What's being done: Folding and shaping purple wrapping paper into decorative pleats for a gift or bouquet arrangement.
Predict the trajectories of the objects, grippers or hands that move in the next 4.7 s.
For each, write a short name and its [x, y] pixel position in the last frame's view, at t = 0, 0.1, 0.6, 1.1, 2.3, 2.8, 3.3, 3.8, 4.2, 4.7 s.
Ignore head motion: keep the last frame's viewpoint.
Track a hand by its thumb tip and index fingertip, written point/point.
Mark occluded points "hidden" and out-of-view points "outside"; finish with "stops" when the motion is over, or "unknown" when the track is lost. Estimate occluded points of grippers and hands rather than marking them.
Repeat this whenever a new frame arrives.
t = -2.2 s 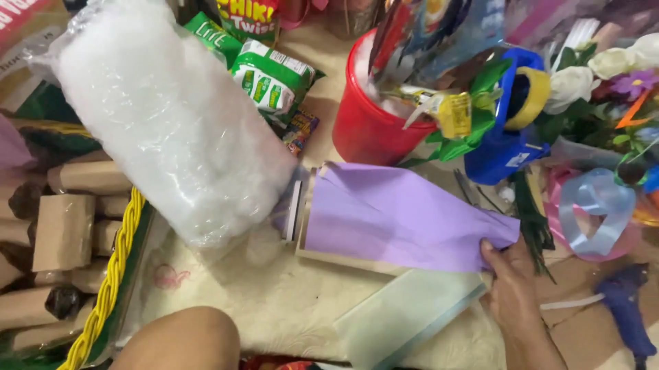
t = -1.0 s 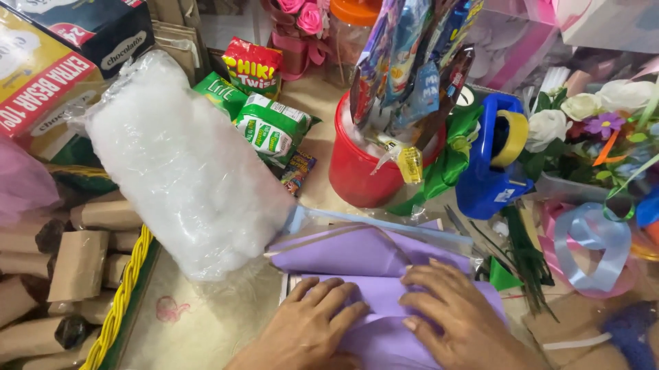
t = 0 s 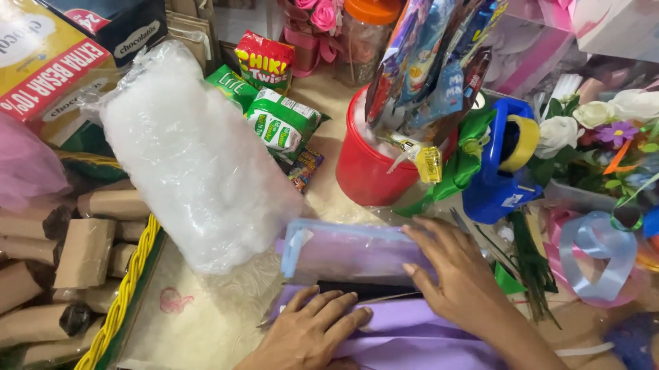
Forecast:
purple gold-edged wrapping sheets: [407, 339] [406, 336] [397, 350] [407, 352] [397, 338] stops
clear blue-edged wrapping sheet: [360, 255] [354, 255] [366, 304] [353, 266] [374, 245] [363, 249] [371, 249] [399, 202] [389, 226] [391, 237]
left hand: [358, 354]/[366, 312] [357, 349]/[365, 313] [341, 324]/[357, 309] [334, 340]/[351, 314] [317, 302]/[317, 305] [305, 290]/[320, 288] [313, 242]/[322, 240] [362, 191]/[352, 123] [342, 216]/[333, 207] [327, 227]/[333, 217]
right hand: [407, 270]/[402, 237] [407, 264]/[402, 229] [399, 310]/[390, 302] [415, 274]/[408, 267] [448, 240]/[459, 238] [444, 242]/[442, 242] [444, 271]/[423, 238] [458, 235]/[462, 231] [471, 242]/[470, 234] [498, 255]/[499, 248]

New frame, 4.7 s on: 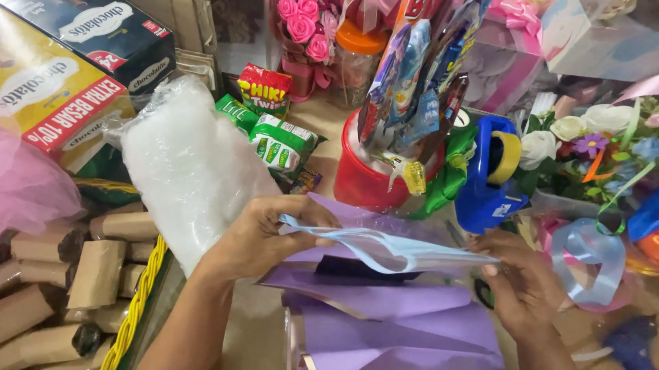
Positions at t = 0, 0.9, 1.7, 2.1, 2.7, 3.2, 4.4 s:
purple gold-edged wrapping sheets: [391, 329] [409, 338] [396, 309] [407, 339] [405, 334] [398, 332] [371, 341]
clear blue-edged wrapping sheet: [386, 249] [484, 233] [525, 202] [511, 225] [390, 225] [396, 225] [416, 246]
black wrapping sheet: [360, 269] [360, 269] [384, 281] [393, 285] [393, 281] [377, 264] [381, 242]
left hand: [327, 243]/[333, 233] [348, 352]/[370, 293] [344, 236]/[348, 233] [361, 313]/[368, 302] [367, 277]/[366, 278] [345, 252]/[338, 251] [349, 221]/[343, 216]
right hand: [489, 264]/[490, 258] [561, 254]/[572, 239] [601, 254]/[602, 240] [566, 252]/[614, 270] [484, 256]/[483, 250] [493, 252]/[493, 246] [411, 356]/[405, 290]

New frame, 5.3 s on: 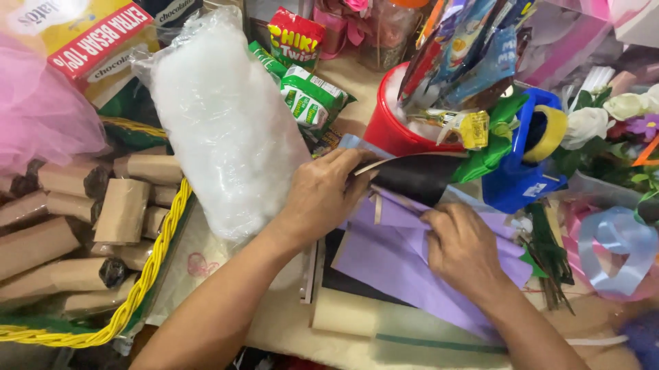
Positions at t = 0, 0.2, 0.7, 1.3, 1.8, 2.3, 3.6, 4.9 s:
purple gold-edged wrapping sheets: [412, 257] [408, 245] [421, 235] [434, 222] [434, 220] [434, 220] [434, 240] [640, 190]
black wrapping sheet: [412, 180] [408, 167] [377, 148] [377, 148] [377, 148] [377, 148] [376, 158] [364, 227]
cream and pale green wrapping sheets: [412, 331] [412, 331] [412, 331] [378, 295] [393, 296] [368, 291] [391, 305] [477, 299]
left hand: [371, 173]/[376, 159] [387, 180]/[382, 146] [377, 253]/[385, 225] [381, 218]/[391, 195] [349, 326]/[362, 278] [327, 293]/[343, 275] [358, 317]/[363, 276] [348, 290]/[371, 271]
right hand: [432, 223]/[422, 216] [425, 203]/[417, 196] [447, 259]/[444, 236] [408, 303]/[389, 264] [411, 280]/[389, 251] [396, 317]/[376, 259] [404, 310]/[410, 252] outside

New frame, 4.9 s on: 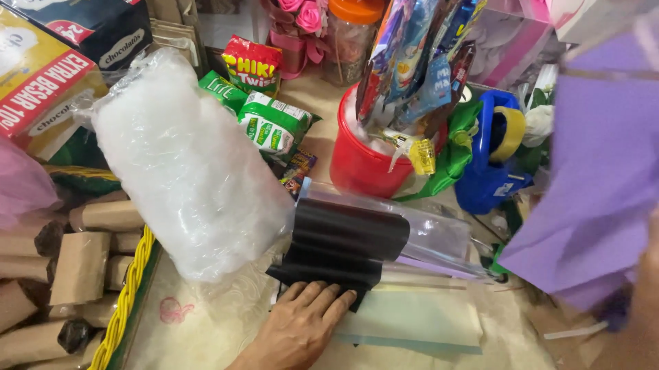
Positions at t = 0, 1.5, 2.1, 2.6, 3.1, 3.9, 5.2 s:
purple gold-edged wrapping sheets: [597, 180] [523, 248] stops
single purple wrapping sheet: [443, 268] [371, 257] [484, 240] [515, 184] [519, 190] [519, 190] hidden
clear blue-edged wrapping sheet: [422, 226] [422, 226] [422, 226] [422, 226] [422, 226] [363, 214] [367, 188]
black wrapping sheet: [340, 247] hidden hidden hidden [333, 293] [340, 228] [367, 233]
cream and pale green wrapping sheets: [412, 319] [412, 319] [412, 319] [412, 319] [422, 347] [426, 300] [466, 302]
clear sheet with pink and black border: hidden hidden [435, 302] [435, 302] [435, 302] [435, 302] [387, 323]
right hand: [648, 205]/[627, 223] [445, 251]/[436, 247] [565, 281]/[559, 280] [525, 220]/[527, 203] [471, 253]/[467, 227] [422, 242]/[404, 226] [428, 266]/[408, 237]

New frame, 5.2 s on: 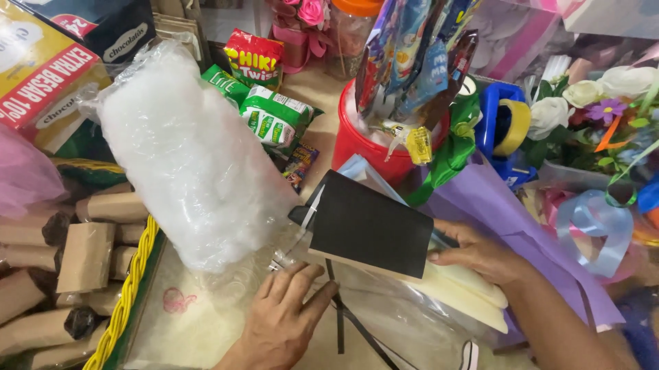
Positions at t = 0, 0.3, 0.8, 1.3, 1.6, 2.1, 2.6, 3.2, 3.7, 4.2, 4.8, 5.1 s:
clear blue-edged wrapping sheet: [366, 177] [364, 171] [400, 186] [427, 185] [508, 161] [509, 173] [400, 190] [398, 193] [325, 234] [316, 232] [303, 190] [319, 208]
black wrapping sheet: [369, 226] [371, 223] [380, 232] [410, 230] [481, 221] [474, 227] [372, 233] [369, 233] [293, 248] [286, 247] [288, 242] [293, 241]
cream and pale green wrapping sheets: [463, 291] [461, 297] [469, 321] [486, 322] [530, 323] [521, 335] [440, 341] [436, 341] [362, 319] [357, 322] [351, 326] [348, 328]
clear sheet with pink and black border: [386, 313] [378, 312] [360, 315] [346, 295] [335, 287] [360, 296] [351, 304] [356, 309] [357, 234] [355, 232] [362, 241] [360, 230]
left hand: [320, 296]/[336, 282] [335, 321]/[343, 285] [306, 309]/[320, 275] [306, 289]/[295, 261] [307, 286]/[246, 238] [335, 280]/[306, 235] [342, 278]/[339, 245] [359, 300]/[341, 244] [339, 297]/[344, 269] [323, 294]/[332, 266] [329, 283]/[331, 268] [335, 276]/[333, 265]
right hand: [429, 259]/[410, 230] [434, 263]/[411, 234] [442, 277]/[427, 246] [466, 279]/[455, 251] [517, 285]/[510, 256] [512, 293]/[499, 257] [420, 290]/[409, 255] [414, 290]/[403, 253] [358, 324]/[363, 271] [353, 329]/[356, 278] [341, 320]/[342, 288] [347, 319]/[353, 293]

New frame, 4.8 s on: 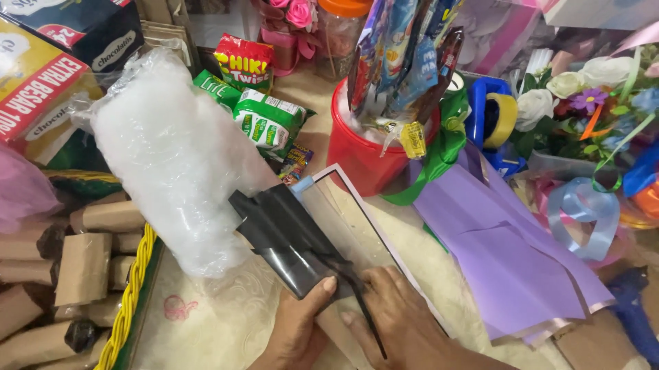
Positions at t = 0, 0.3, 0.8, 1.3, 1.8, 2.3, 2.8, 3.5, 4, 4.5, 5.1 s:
purple gold-edged wrapping sheets: [499, 247] [499, 247] [487, 236] [522, 178] [537, 148] [492, 168] stops
clear blue-edged wrapping sheet: [304, 188] [319, 205] [388, 295] [400, 301] [399, 297] [402, 301] [384, 254] [409, 324] hidden hidden [376, 264]
black wrapping sheet: [288, 242] [293, 241] [315, 234] [317, 233] [317, 233] [318, 234] [329, 232] [322, 234] [326, 229] [313, 237] [316, 236]
cream and pale green wrapping sheets: [356, 321] [354, 323] [377, 327] [379, 326] [375, 322] [376, 320] [382, 321] [373, 322] [373, 320] [361, 316] [372, 320]
clear sheet with pink and black border: [362, 236] [360, 226] [399, 259] [401, 256] [400, 255] [403, 256] [412, 262] [370, 238] [367, 205] [372, 231] [365, 218]
left hand: [331, 280]/[332, 266] [337, 273]/[334, 262] [348, 270]/[344, 255] [348, 269]/[344, 254] [348, 268]/[343, 252] [350, 270]/[348, 253] [350, 272]/[349, 255] [359, 275]/[349, 257] [354, 273]/[347, 259] [355, 273]/[357, 257] [349, 269]/[351, 253]
right hand: [346, 315]/[345, 284] [352, 314]/[356, 288] [501, 226]/[529, 182] [566, 193]/[577, 205] [559, 170]/[575, 164] [496, 205]/[512, 181] [402, 247]/[427, 262] [388, 273]/[386, 249] [370, 287]/[380, 235] [361, 297]/[360, 249] [382, 284]/[375, 242]

